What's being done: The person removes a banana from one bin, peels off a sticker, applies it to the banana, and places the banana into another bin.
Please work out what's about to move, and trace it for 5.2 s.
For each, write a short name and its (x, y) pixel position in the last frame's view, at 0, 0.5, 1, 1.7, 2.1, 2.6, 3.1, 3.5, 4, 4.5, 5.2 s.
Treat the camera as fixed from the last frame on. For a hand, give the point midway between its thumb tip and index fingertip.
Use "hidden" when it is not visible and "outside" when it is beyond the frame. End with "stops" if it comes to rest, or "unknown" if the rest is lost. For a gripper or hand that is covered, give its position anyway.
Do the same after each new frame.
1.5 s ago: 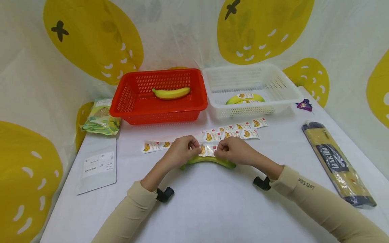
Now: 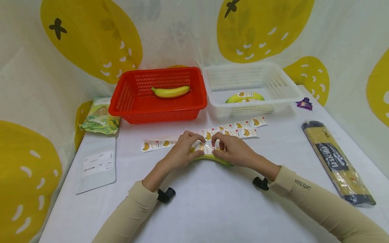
green-tipped banana: (207, 156) (207, 156) (207, 156) (208, 154) (208, 153) (208, 153) (208, 152) (209, 143) (231, 86) (253, 86) hidden
banana sticker: (207, 148) (206, 150) (206, 150) (207, 150) (207, 150) (207, 149) (207, 150) (206, 140) (229, 84) (252, 83) hidden
left hand: (208, 149) (207, 151) (207, 151) (207, 151) (207, 151) (207, 150) (207, 150) (206, 140) (229, 86) (252, 83) unknown
right hand: (217, 150) (216, 151) (217, 151) (285, 88) (311, 89) (304, 94) stops

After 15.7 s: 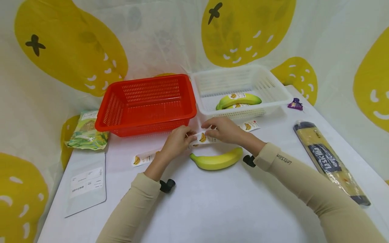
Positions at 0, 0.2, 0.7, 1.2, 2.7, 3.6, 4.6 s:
banana sticker: (207, 137) (206, 137) (206, 139) (207, 138) (211, 139) (210, 142) (216, 132)
left hand: (200, 138) (200, 137) (199, 138) (198, 140) (194, 135) (207, 137) (209, 131)
right hand: (208, 131) (206, 133) (207, 136) (209, 135) (214, 134) (214, 136) (227, 136)

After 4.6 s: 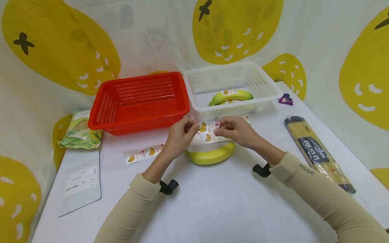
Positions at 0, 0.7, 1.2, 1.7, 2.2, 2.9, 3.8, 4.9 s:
banana sticker: (208, 128) (215, 148) (215, 153) stops
left hand: (202, 127) (210, 151) (211, 155) (210, 155) (216, 153) (214, 156) stops
right hand: (220, 131) (227, 151) (228, 154) (228, 152) (221, 154) (225, 154) (260, 102) (282, 94)

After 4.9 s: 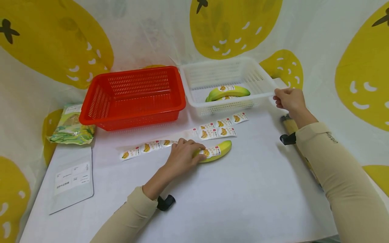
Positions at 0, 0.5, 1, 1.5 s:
yellow banana: (211, 153) (212, 151) (217, 136) (231, 87)
banana sticker: (211, 152) (211, 149) (216, 134) (230, 82)
left hand: (210, 155) (209, 152) (214, 140) (226, 90)

